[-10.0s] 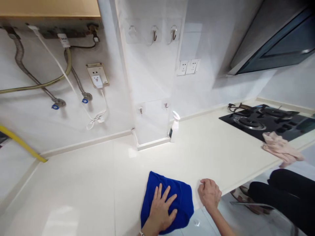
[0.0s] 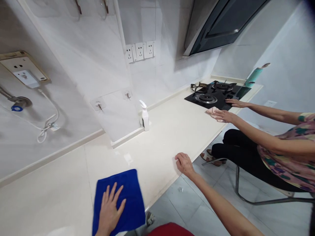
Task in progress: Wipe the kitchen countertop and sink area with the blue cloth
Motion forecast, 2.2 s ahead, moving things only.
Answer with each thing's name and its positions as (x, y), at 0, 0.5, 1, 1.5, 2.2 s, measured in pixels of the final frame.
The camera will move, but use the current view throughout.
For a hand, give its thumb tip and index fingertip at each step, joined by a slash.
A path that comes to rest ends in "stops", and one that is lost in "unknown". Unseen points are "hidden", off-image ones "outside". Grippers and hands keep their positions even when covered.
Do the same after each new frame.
blue cloth: (119, 202) (106, 186) (139, 150) (162, 154) (119, 177)
left hand: (122, 199)/(121, 187) (112, 184)/(106, 176) (145, 147)/(141, 140) (169, 157)/(169, 146) (123, 174)/(123, 165)
right hand: (180, 161)/(176, 159) (183, 154)/(181, 154) (183, 153)/(181, 154) (183, 152)/(182, 154) (183, 154)/(183, 156)

